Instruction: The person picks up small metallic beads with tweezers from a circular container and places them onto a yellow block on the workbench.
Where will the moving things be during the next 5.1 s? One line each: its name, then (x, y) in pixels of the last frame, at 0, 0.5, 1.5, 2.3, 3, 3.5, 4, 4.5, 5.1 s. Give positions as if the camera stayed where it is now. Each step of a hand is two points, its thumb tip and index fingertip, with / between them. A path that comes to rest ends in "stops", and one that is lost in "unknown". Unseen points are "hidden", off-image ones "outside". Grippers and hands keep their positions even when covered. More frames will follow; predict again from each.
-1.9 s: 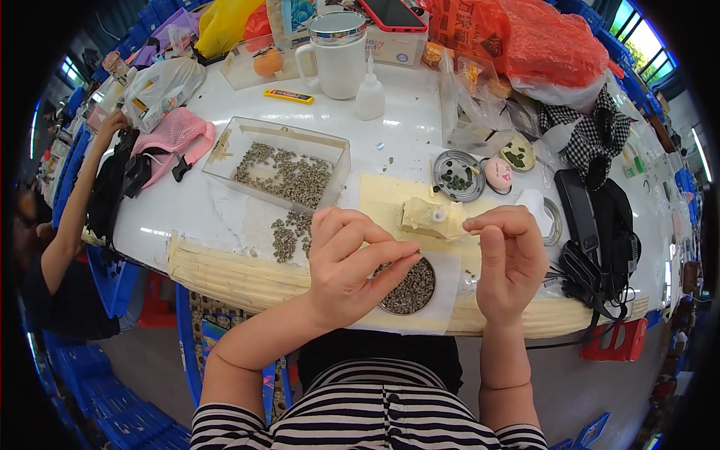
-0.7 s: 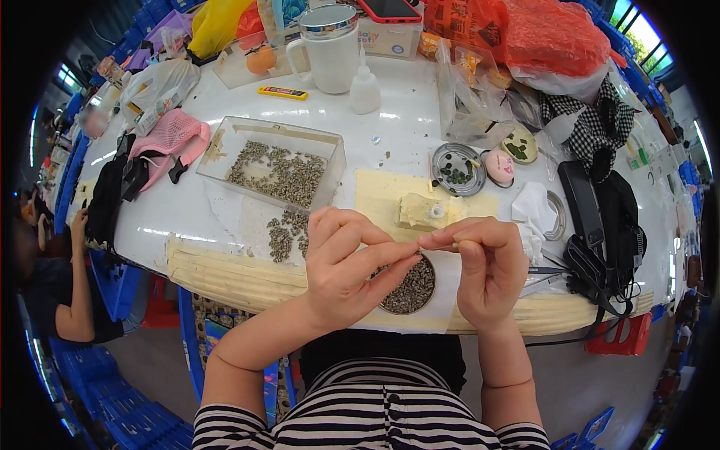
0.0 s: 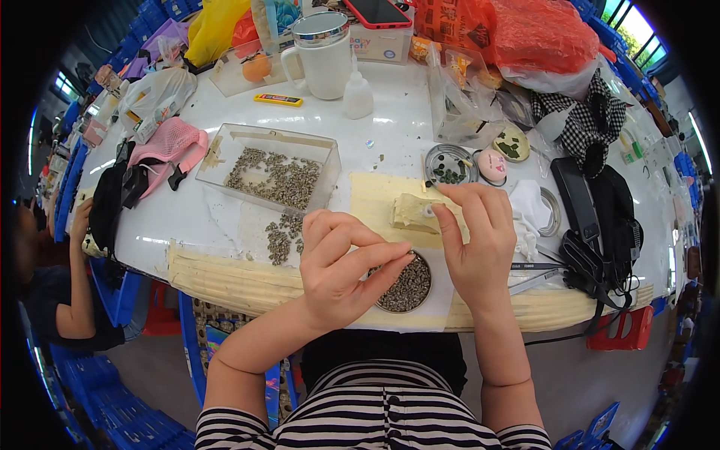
small metallic bead: (412, 251) (412, 261) (414, 252) (428, 250) (427, 256) (415, 254) (422, 263) (414, 253) (416, 255)
left hand: (398, 259)/(403, 247) (402, 271)/(407, 255) (401, 258)/(405, 244) (413, 264)/(414, 247) (413, 269)/(415, 254) (402, 258)/(406, 247) (407, 270)/(411, 256) (399, 260)/(404, 247) (401, 260)/(405, 249)
right hand: (442, 203)/(450, 196) (410, 258)/(414, 254) (414, 265)/(419, 249) (426, 258)/(431, 247) (424, 254)/(420, 253) (433, 259)/(421, 246) (419, 260)/(418, 253) (419, 263)/(418, 245) (417, 263)/(424, 255)

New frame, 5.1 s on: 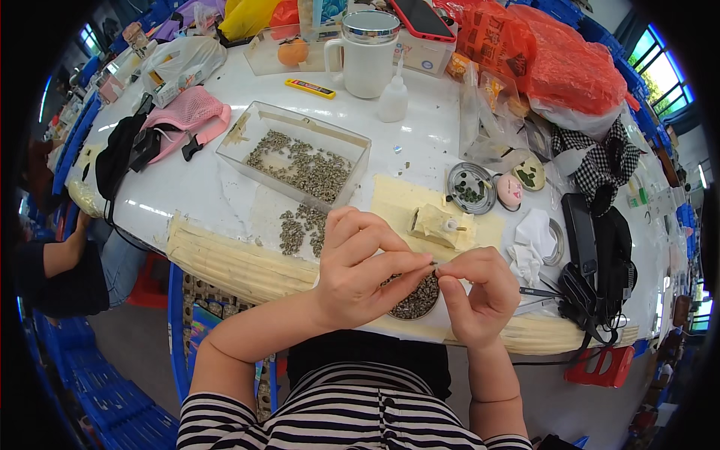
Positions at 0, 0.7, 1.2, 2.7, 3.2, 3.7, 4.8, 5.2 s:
left hand: (417, 268)/(426, 258) (422, 280)/(435, 270) (412, 265)/(424, 257) (412, 265)/(424, 256) (418, 276)/(430, 265) (413, 265)/(423, 254) (413, 273)/(428, 261) (414, 281)/(431, 268)
right hand: (434, 273)/(442, 267) (432, 278)/(427, 274) (428, 270)/(438, 258) (436, 275)/(436, 255) (431, 275)/(426, 266) (429, 268)/(437, 256) (438, 277)/(431, 260) (436, 278)/(429, 266)

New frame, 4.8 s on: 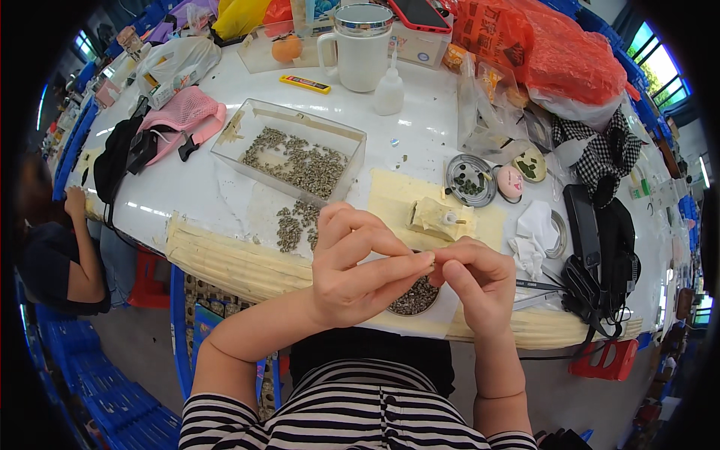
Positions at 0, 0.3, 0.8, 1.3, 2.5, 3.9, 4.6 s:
small metallic bead: (433, 264) (437, 269) (429, 254) (428, 250) (428, 248) (434, 271) (429, 251)
right hand: (438, 272)/(430, 254) (435, 272)/(428, 260) (428, 264)/(435, 250) (431, 266)/(434, 249) (425, 261)/(434, 246) (436, 265)/(427, 266) (428, 259)/(433, 246)

